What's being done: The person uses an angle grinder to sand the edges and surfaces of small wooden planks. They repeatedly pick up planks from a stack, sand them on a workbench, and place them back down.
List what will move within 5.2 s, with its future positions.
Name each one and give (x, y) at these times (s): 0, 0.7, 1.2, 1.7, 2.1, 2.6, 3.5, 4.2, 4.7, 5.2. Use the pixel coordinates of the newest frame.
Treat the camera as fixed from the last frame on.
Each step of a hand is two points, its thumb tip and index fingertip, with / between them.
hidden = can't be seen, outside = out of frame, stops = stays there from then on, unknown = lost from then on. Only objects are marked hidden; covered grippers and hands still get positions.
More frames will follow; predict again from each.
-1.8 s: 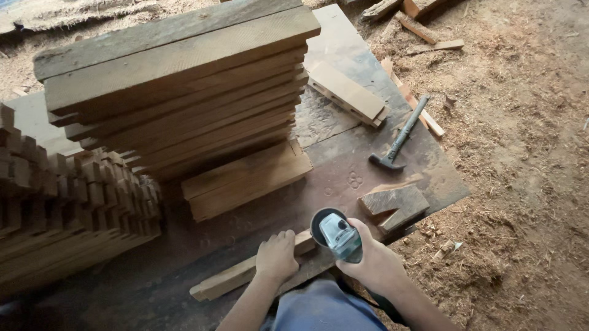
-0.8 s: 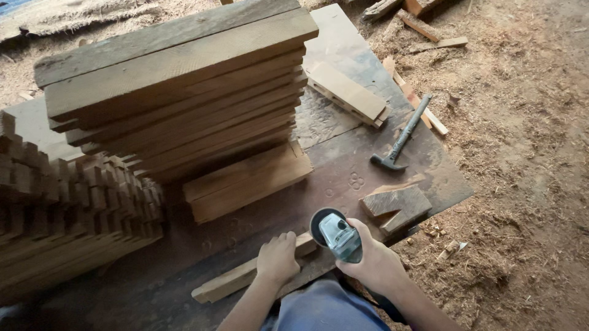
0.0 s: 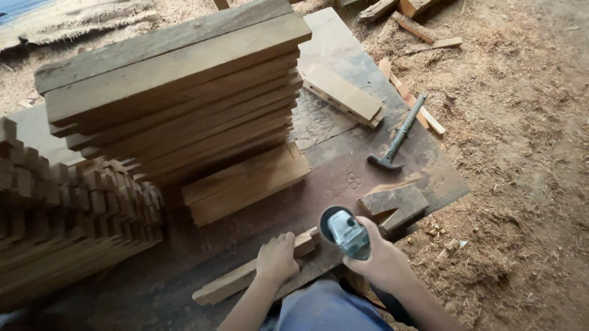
teal angle grinder: (353, 240) (341, 250) (339, 251) (341, 250) (343, 251) (348, 248) (360, 241) (358, 237) (358, 235) (456, 274)
small wooden plank: (253, 268) (254, 281) (254, 280) (255, 279) (255, 279) (255, 279) (243, 273) outside hidden hidden
small wooden plank: (249, 187) (249, 187) (249, 187) (249, 187) (249, 187) (249, 187) (249, 187) (249, 187) (249, 187) (274, 180)
left hand: (291, 261)/(290, 246) (292, 265)/(290, 241) (292, 263)/(290, 240) (292, 264)/(290, 239) (292, 263)/(291, 238) (292, 263)/(291, 238) (276, 259)/(277, 241) outside (83, 259)/(62, 248) (232, 204)/(228, 214)
right hand: (346, 262)/(360, 217) (336, 275)/(343, 223) (337, 275)/(343, 224) (339, 275)/(343, 224) (340, 275)/(346, 224) (342, 270)/(353, 222) (351, 258)/(366, 218) unknown

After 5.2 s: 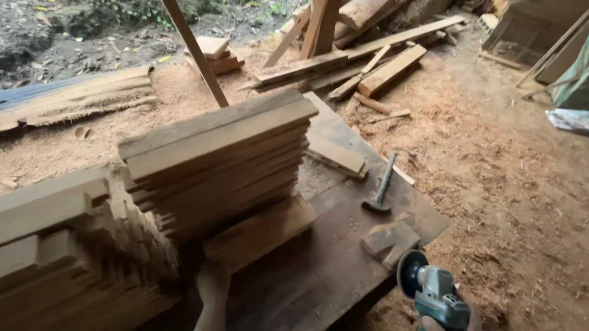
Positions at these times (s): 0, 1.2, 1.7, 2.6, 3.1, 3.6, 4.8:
teal angle grinder: (442, 303) (359, 274) (308, 305) outside (326, 315) (333, 301) (362, 287)
small wooden plank: (263, 235) (301, 308) (299, 300) (296, 304) (299, 310) stops
left hand: (221, 265)/(217, 277) outside outside/(254, 316) outside/(254, 320) outside/(255, 328) outside/(256, 326) outside/(253, 329)
right hand: (425, 297)/(446, 276) (357, 295)/(357, 254) (307, 330)/(312, 278) outside/(276, 309) outside/(336, 295) (326, 325)/(345, 286) (353, 306)/(372, 276)

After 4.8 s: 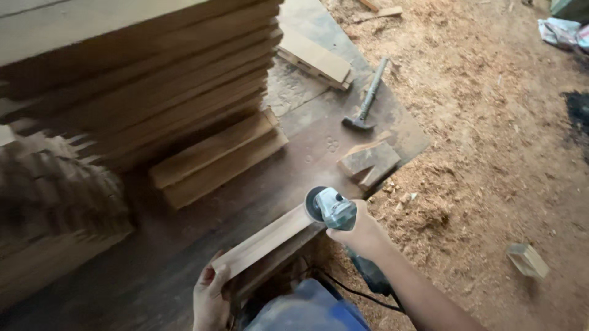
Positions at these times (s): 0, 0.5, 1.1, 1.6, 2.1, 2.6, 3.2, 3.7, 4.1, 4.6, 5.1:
teal angle grinder: (340, 214) (330, 220) (345, 216) (314, 230) (274, 250) (346, 211) (342, 211) (285, 246) (246, 277) (254, 266) (301, 239)
small wooden plank: (269, 237) (270, 235) (266, 239) (276, 232) (276, 226) (267, 233) (267, 233) (285, 227) (283, 229) (287, 229) (272, 236)
left hand: (221, 266)/(221, 252) (220, 266)/(217, 255) (218, 267)/(214, 257) (210, 259)/(223, 249) (194, 259)/(221, 248) (220, 259)/(217, 249) (214, 262)/(213, 255) (185, 263)/(231, 247) (179, 271)/(223, 254) (190, 264)/(226, 252) (178, 267)/(218, 254)
right hand: (328, 233)/(351, 203) (324, 242)/(346, 209) (333, 235)/(355, 207) (307, 251)/(328, 219) (275, 273)/(294, 233) (337, 230)/(359, 203) (330, 230)/(354, 207) (282, 271)/(303, 229) (247, 306)/(262, 256) (253, 296)/(271, 250) (297, 264)/(318, 227)

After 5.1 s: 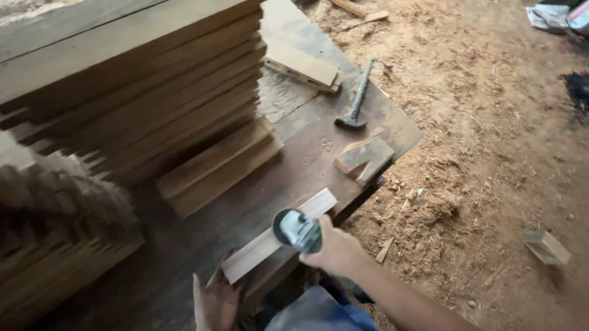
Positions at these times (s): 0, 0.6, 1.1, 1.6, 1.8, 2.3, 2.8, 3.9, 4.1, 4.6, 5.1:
teal angle grinder: (306, 234) (325, 223) (301, 234) (318, 226) (346, 205) (406, 234) stops
small wooden plank: (280, 235) (275, 239) (285, 229) (279, 230) (277, 232) (274, 235) (279, 239) (328, 217) (327, 214) (330, 216) (331, 219)
left hand: (193, 272)/(230, 257) (217, 270)/(227, 261) (222, 262)/(235, 250) (233, 267)/(233, 253) (234, 265)/(235, 252) (225, 275)/(232, 275) (255, 274)/(246, 271) (336, 246)/(308, 233) (333, 241)/(302, 232) (339, 247)/(311, 233) (342, 259)/(308, 233)
right hand: (303, 258)/(321, 222) (323, 243)/(342, 213) (300, 258)/(318, 225) (317, 248)/(333, 218) (343, 229)/(360, 202) (396, 245)/(416, 227) (394, 247)/(412, 231) (395, 244)/(416, 224) (393, 245)/(417, 224) (393, 244)/(412, 225) (397, 245)/(417, 223)

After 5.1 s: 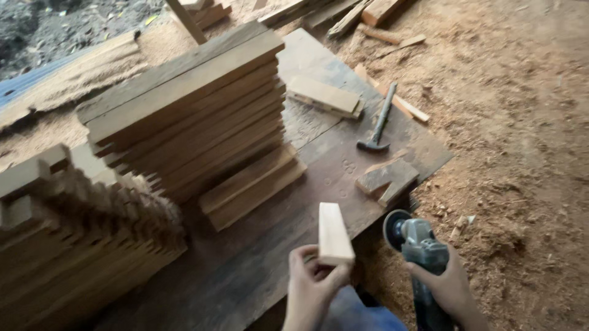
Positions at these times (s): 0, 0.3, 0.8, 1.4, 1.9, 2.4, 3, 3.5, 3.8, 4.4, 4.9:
teal angle grinder: (423, 253) (423, 257) (354, 247) (322, 245) (278, 276) (310, 255) (356, 223) (346, 230) (337, 235) (302, 263) (394, 217)
small wooden plank: (334, 234) (310, 246) (310, 246) (309, 242) (314, 239) (311, 238) (309, 251) (307, 253) (307, 247) (312, 242) (316, 245)
left hand: (342, 271)/(315, 248) (291, 294)/(280, 276) (268, 289)/(264, 276) (268, 281)/(265, 271) (268, 283)/(267, 262) (270, 279)/(266, 264) (266, 290)/(265, 271) (267, 289)/(266, 269) (266, 284)/(265, 268) stops
right hand: (410, 267)/(435, 245) (408, 269)/(433, 250) (350, 270)/(365, 228) (317, 269)/(327, 224) (278, 301)/(283, 252) (308, 278)/(317, 233) (346, 243)/(367, 208) (340, 249)/(360, 214) (329, 253)/(347, 217) (300, 286)/(313, 242) (372, 234)/(399, 207)

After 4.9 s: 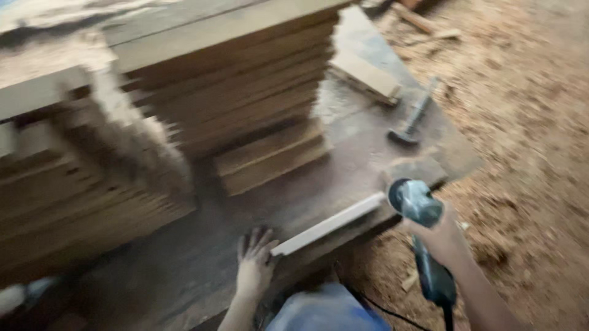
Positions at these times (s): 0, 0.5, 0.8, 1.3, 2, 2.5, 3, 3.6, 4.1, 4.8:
teal angle grinder: (421, 211) (304, 259) (310, 258) (433, 200) (321, 248) (399, 187) (404, 221) (384, 230) (382, 228) (400, 218)
small wooden plank: (329, 225) (331, 224) (331, 223) (328, 229) (320, 218) (308, 231) (289, 231) (290, 232) (291, 232) (287, 244)
left hand: (273, 256)/(275, 241) (270, 253)/(271, 238) (278, 260)/(274, 240) (272, 257)/(275, 242) (274, 258)/(272, 251) (267, 262)/(263, 251) (271, 254)/(260, 234) (295, 244)/(296, 214) (298, 244)/(298, 215) (309, 241)/(309, 218)
right hand: (397, 225)/(426, 202) (307, 287)/(311, 233) (314, 284)/(318, 232) (421, 225)/(443, 192) (330, 278)/(323, 222) (394, 208)/(402, 173) (414, 217)/(383, 214) (389, 221)/(369, 230) (388, 219)/(368, 227) (395, 232)/(400, 202)

